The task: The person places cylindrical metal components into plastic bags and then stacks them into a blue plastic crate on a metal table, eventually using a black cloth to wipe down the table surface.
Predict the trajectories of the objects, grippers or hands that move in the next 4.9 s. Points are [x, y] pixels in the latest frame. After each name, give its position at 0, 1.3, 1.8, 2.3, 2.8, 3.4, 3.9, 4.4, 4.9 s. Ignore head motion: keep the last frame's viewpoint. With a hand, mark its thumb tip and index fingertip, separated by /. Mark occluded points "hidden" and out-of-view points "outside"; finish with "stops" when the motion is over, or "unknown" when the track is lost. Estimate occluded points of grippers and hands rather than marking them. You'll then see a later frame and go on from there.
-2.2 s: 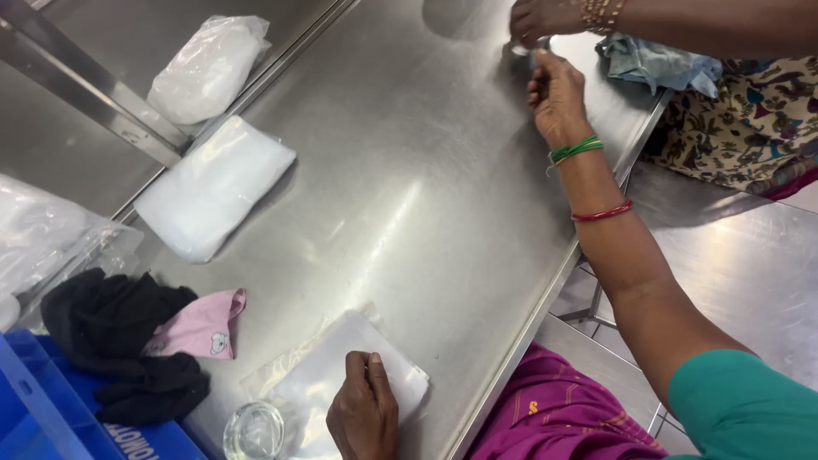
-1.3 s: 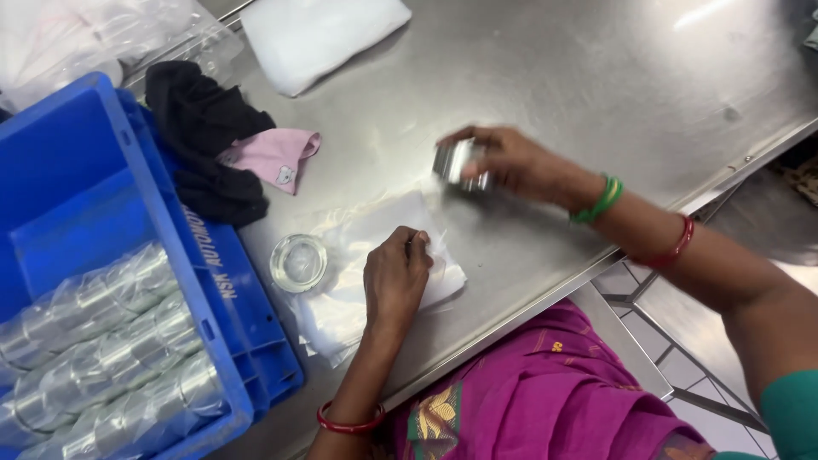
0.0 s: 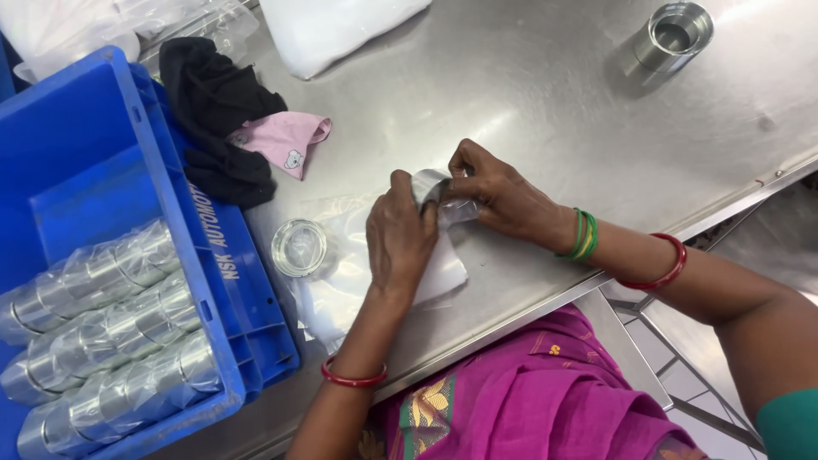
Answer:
cylindrical metal ring: [431, 189] [388, 130] stops
cylindrical metal ring: [676, 34] [670, 21] [495, 194] [486, 211] [491, 211] [489, 210] [407, 233] [404, 233] [419, 244]
clear plastic bag: [445, 201] [390, 129] [390, 129] [390, 129] [390, 129] hidden hidden hidden hidden
clear plastic bag: hidden hidden [366, 254] [366, 254] [366, 254] [378, 254] [391, 272] [401, 266] [444, 222]
left hand: [436, 192]/[413, 195] [433, 254]/[421, 252] [426, 271]/[402, 265] [427, 261]/[402, 247] [427, 271]/[389, 251] [401, 267]/[388, 280] [409, 263]/[401, 282] [373, 250]/[370, 273] [459, 255]/[425, 219]
right hand: [453, 212]/[440, 201] [626, 48]/[664, 2] [478, 236]/[470, 167] [477, 254]/[460, 188] [480, 252]/[469, 188] [476, 250]/[463, 187] [409, 262]/[402, 213] [400, 227]/[416, 200] [453, 241]/[437, 211]

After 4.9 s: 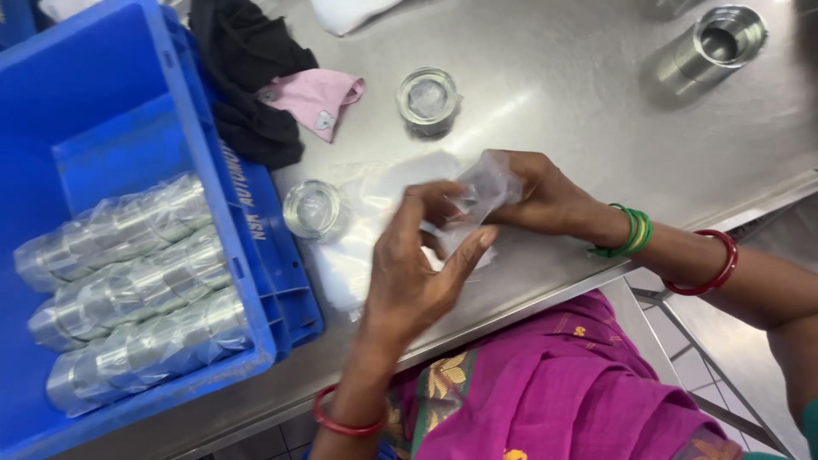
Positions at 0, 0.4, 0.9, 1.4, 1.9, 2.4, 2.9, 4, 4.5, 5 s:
cylindrical metal ring: [447, 220] [487, 170] [531, 112] [432, 16] stops
cylindrical metal ring: [726, 40] [726, 40] [726, 40] [726, 40] [564, 153] [519, 188] [436, 219] [524, 179] [536, 127] [435, 95]
cylindrical metal ring: hidden hidden outside outside outside outside outside outside outside [499, 33]
clear plastic bag: [476, 198] [495, 186] [529, 117] [481, 31] [481, 31] hidden hidden hidden hidden hidden
clear plastic bag: hidden hidden hidden [397, 213] [397, 213] [399, 207] [427, 242] [532, 195] [537, 128] [426, 97]
left hand: [494, 233]/[460, 193] [484, 192]/[463, 163] [502, 247]/[451, 203] [441, 246]/[444, 246] [456, 218]/[429, 217] [418, 220]/[418, 217] [408, 233]/[411, 250] [531, 205]/[505, 178] [482, 243]/[440, 194] [441, 232]/[438, 239]
right hand: [477, 220]/[463, 187] [520, 208]/[494, 192] [516, 82]/[527, 63] [593, 17]/outside [538, 195]/[553, 120] [499, 224]/[501, 157] [431, 240]/[438, 181] [544, 231]/[538, 197] [527, 102]/[538, 87] [451, 54]/[473, 11]

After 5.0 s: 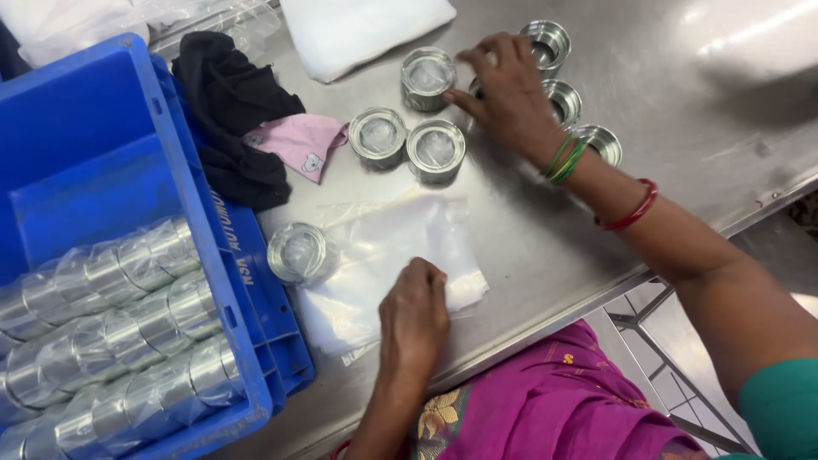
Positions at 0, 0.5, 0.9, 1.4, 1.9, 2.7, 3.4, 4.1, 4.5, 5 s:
cylindrical metal ring: [487, 89] [511, 218] [437, 262] [450, 274] [489, 220] [492, 115] [478, 98] stops
cylindrical metal ring: [559, 102] [559, 102] [559, 102] [559, 102] [559, 102] [559, 102] [544, 149] [545, 206] [463, 255] [469, 265]
clear plastic bag: [403, 262] [400, 261] [423, 277] [497, 266] [501, 234] [490, 115] [491, 87] [491, 87] hidden hidden
clear plastic bag: hidden hidden hidden hidden hidden [406, 259] [399, 252] [406, 260] [424, 287] [473, 270]
left hand: [441, 276]/[438, 282] [435, 289]/[418, 294] [404, 267]/[408, 284] [525, 281]/[523, 277] [480, 241]/[470, 222] [480, 293]/[457, 260] [408, 300]/[411, 281] [425, 282]/[422, 284] [388, 286]/[388, 303] [470, 286]/[451, 270]
right hand: [445, 108]/[465, 71] [488, 260]/[479, 196] [430, 271]/[437, 223] [477, 275]/[458, 240] [527, 254]/[501, 239] [475, 82]/[491, 78] [482, 223]/[481, 156] [487, 268]/[467, 206] [434, 268]/[448, 234] [467, 291]/[449, 263]

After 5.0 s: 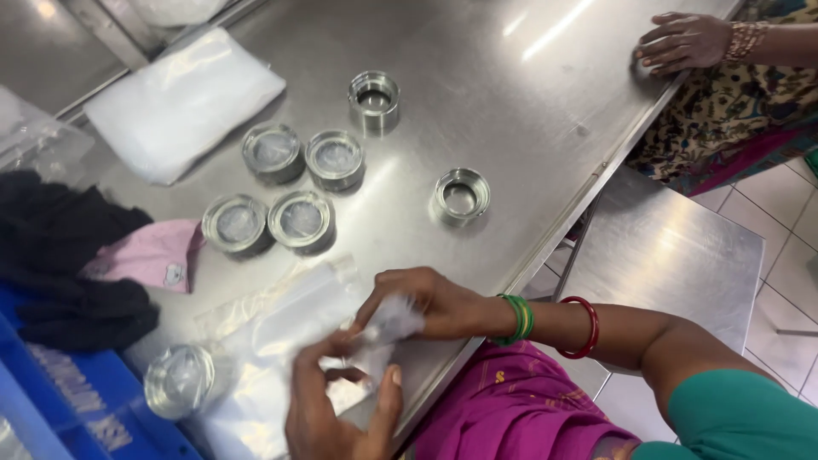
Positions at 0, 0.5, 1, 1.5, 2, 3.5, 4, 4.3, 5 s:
cylindrical metal ring: [345, 358] [377, 296] [395, 248] [321, 170] [311, 172] stops
cylindrical metal ring: [460, 195] [460, 195] [460, 195] [460, 195] [447, 248] [253, 400] [393, 302] [396, 283] [378, 173]
clear plastic bag: [381, 332] [396, 297] [406, 239] [330, 163] [332, 159] hidden hidden hidden hidden
clear plastic bag: hidden hidden [295, 351] [295, 351] [296, 345] [331, 335] [429, 288] [407, 289] [376, 174]
left hand: [377, 355]/[356, 344] [389, 312]/[361, 300] [389, 353]/[362, 332] [364, 365]/[365, 340] [347, 375]/[343, 366] [321, 339]/[321, 338] [390, 331]/[367, 298] [426, 297]/[380, 283] [400, 358]/[354, 318]
right hand: [388, 350]/[360, 329] [425, 311]/[396, 295] [394, 222]/[395, 191] [317, 153]/[322, 121] [448, 282]/[432, 214] [357, 369]/[318, 292] [434, 288]/[418, 266] [439, 309]/[413, 277] [362, 142]/[370, 133]

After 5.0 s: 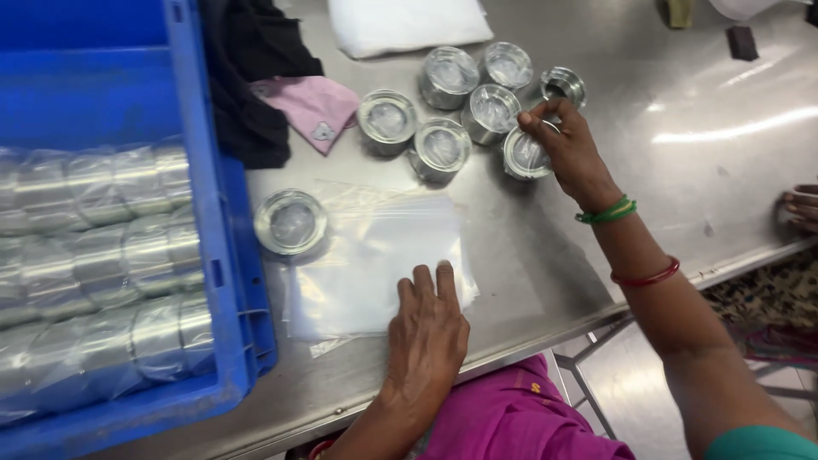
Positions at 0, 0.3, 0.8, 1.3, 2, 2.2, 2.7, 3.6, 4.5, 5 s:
cylindrical metal ring: [386, 121] [386, 121] [386, 121] [386, 121] [386, 121] [386, 121] [386, 121] [386, 121] [386, 121] [408, 91]
cylindrical metal ring: [528, 151] [492, 150] [492, 150] [492, 150] [492, 150] [492, 150] [492, 150] [492, 150] [480, 152] [554, 128]
cylindrical metal ring: [561, 89] [535, 91] [540, 217] [451, 287] [455, 298] [457, 301] [481, 249] [526, 178] hidden hidden
clear plastic bag: [528, 151] [491, 146] [491, 146] hidden hidden hidden hidden hidden hidden hidden
clear plastic bag: [383, 262] [383, 262] [376, 260] [405, 271] [463, 274] [486, 266] [488, 274] [525, 178] hidden hidden
left hand: [457, 320]/[438, 263] [419, 307]/[424, 306] [429, 293]/[423, 296] [410, 279]/[404, 294] [452, 249]/[441, 255] [495, 288]/[489, 277] [476, 266]/[457, 244] [395, 248]/[380, 224] [454, 193]/[443, 122] [423, 127]/[398, 52]
right hand: [526, 117]/[533, 114] [510, 73]/[531, 70] [515, 242]/[533, 185] [441, 298]/[441, 249] [437, 313]/[451, 232] [458, 288]/[464, 249] [494, 285]/[484, 270] [520, 138]/[524, 139] [483, 181]/[472, 126] [546, 153]/[553, 108]

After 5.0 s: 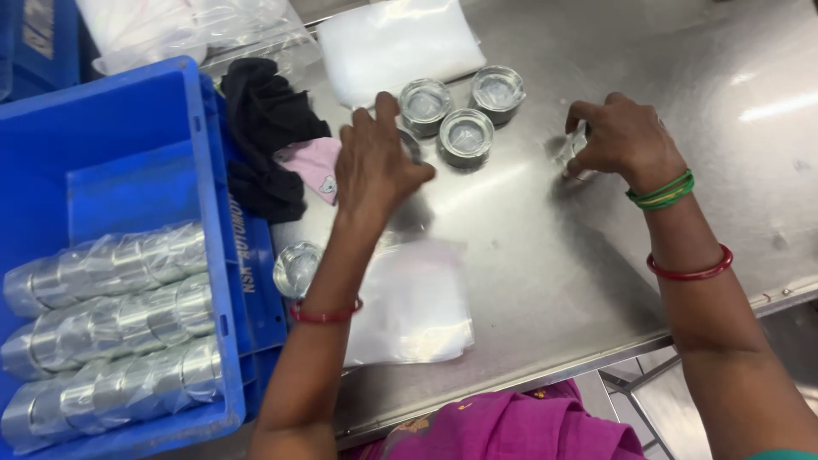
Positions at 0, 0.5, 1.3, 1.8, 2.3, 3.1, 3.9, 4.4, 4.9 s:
cylindrical metal ring: [406, 144] [397, 164] [552, 227] [532, 242] [213, 225] [196, 205] [173, 196] stops
cylindrical metal ring: [424, 106] [424, 106] [424, 106] [424, 106] [424, 106] [424, 106] [424, 106] [403, 127] [382, 146]
cylindrical metal ring: hidden hidden [526, 229] hidden hidden hidden [150, 200] stops
cylindrical metal ring: [465, 137] [465, 137] [465, 137] [465, 137] [465, 137] [465, 137] [449, 133] [485, 167] hidden
cylindrical metal ring: [574, 149] [531, 173] [585, 227] [548, 245] [171, 260] [171, 215] [186, 195] [198, 180] [198, 180]
cylindrical metal ring: hidden hidden [616, 227] [567, 245] [161, 277] [184, 217] [203, 192] [216, 174] [216, 174]
left hand: [425, 173]/[393, 113] [410, 187]/[389, 138] [540, 271]/[550, 189] [512, 271]/[525, 213] [182, 265]/[145, 193] [195, 232]/[188, 173] [240, 113]/[231, 88] [431, 115]/[453, 88] [405, 146]/[417, 127]
right hand: [567, 177]/[571, 130] [527, 194]/[522, 156] [584, 273]/[566, 193] [558, 282]/[547, 209] [252, 254]/[178, 182] [221, 215]/[234, 181] [437, 147]/[444, 102] [473, 189]/[483, 138] [479, 114]/[482, 67]

